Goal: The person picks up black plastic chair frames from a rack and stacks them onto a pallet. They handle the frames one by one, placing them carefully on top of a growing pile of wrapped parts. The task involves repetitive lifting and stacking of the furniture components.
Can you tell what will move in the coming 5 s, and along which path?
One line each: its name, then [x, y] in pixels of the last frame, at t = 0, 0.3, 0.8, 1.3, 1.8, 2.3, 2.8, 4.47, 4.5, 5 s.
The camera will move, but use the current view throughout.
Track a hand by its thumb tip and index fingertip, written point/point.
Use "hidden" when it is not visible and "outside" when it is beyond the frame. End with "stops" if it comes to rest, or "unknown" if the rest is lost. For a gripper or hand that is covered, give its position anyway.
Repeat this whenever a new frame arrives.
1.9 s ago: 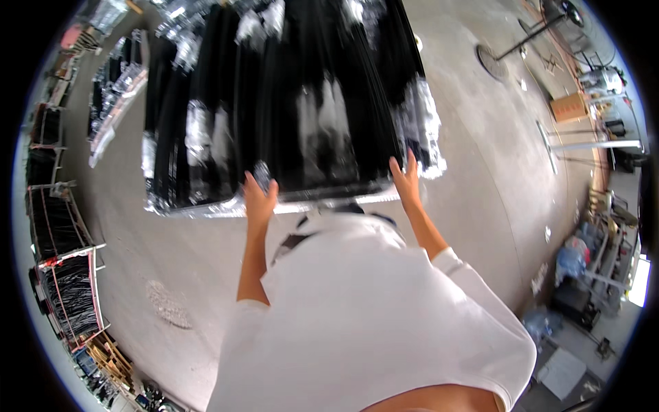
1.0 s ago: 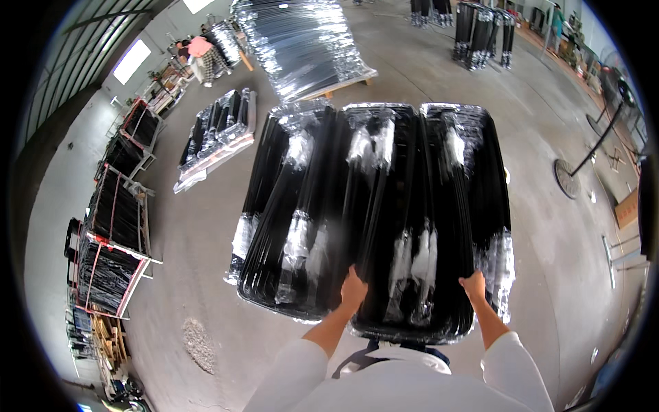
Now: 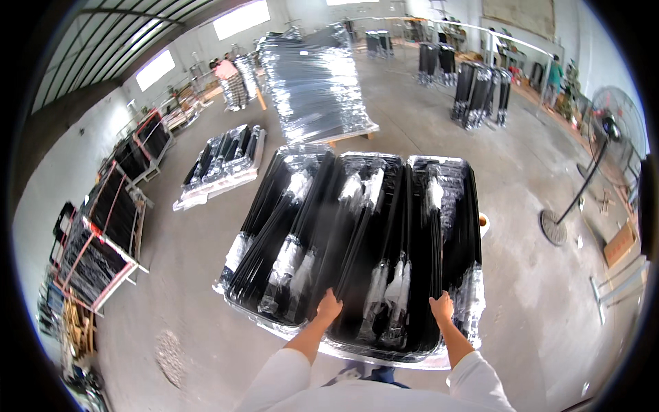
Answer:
bundle of black frames with plastic-wrapped ends: [395, 257] [398, 239] stops
left hand: [342, 301]/[329, 287] [330, 340]/[321, 325] [226, 363]/[228, 358] [210, 360]/[213, 356] [159, 322]/[161, 318] [129, 246]/[133, 244] [126, 185]/[135, 182] [89, 183]/[84, 179] [90, 182]/[85, 179] [124, 171]/[125, 168]
right hand: [432, 300]/[444, 294] [404, 304]/[413, 289] [245, 340]/[242, 330] [208, 350]/[207, 343] [142, 292]/[142, 288] [126, 233]/[128, 228] [122, 185]/[122, 181] [94, 176]/[94, 174] [95, 175]/[94, 173] [124, 158]/[125, 156]

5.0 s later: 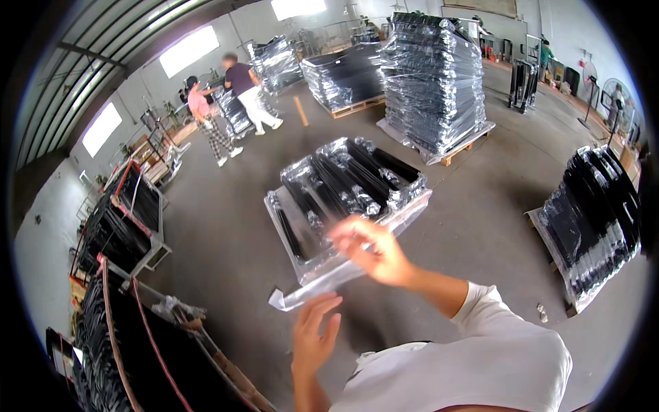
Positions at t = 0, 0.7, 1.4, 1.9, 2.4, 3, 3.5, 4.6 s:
left hand: [338, 315]/[338, 301] [257, 242]/[261, 247] [243, 198]/[242, 199] [223, 189]/[212, 190] [224, 168]/[214, 171] [262, 246]/[263, 238] [261, 239]/[263, 231] [252, 249]/[252, 241]
right hand: [341, 245]/[333, 236] [240, 214]/[249, 235] [232, 185]/[228, 199] [227, 188]/[213, 182] [222, 164]/[219, 158] [214, 110]/[226, 107] [211, 117]/[221, 113] [191, 219]/[189, 224]

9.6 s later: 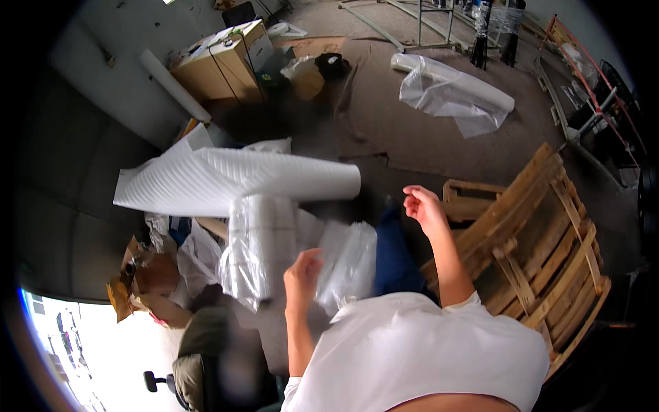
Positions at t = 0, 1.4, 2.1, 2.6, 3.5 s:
left hand: [322, 262]/[320, 253] outside [313, 10]/[312, 12] outside [231, 23]/[230, 25]
right hand: [417, 192]/[408, 193] outside outside outside [218, 26]/[217, 29]

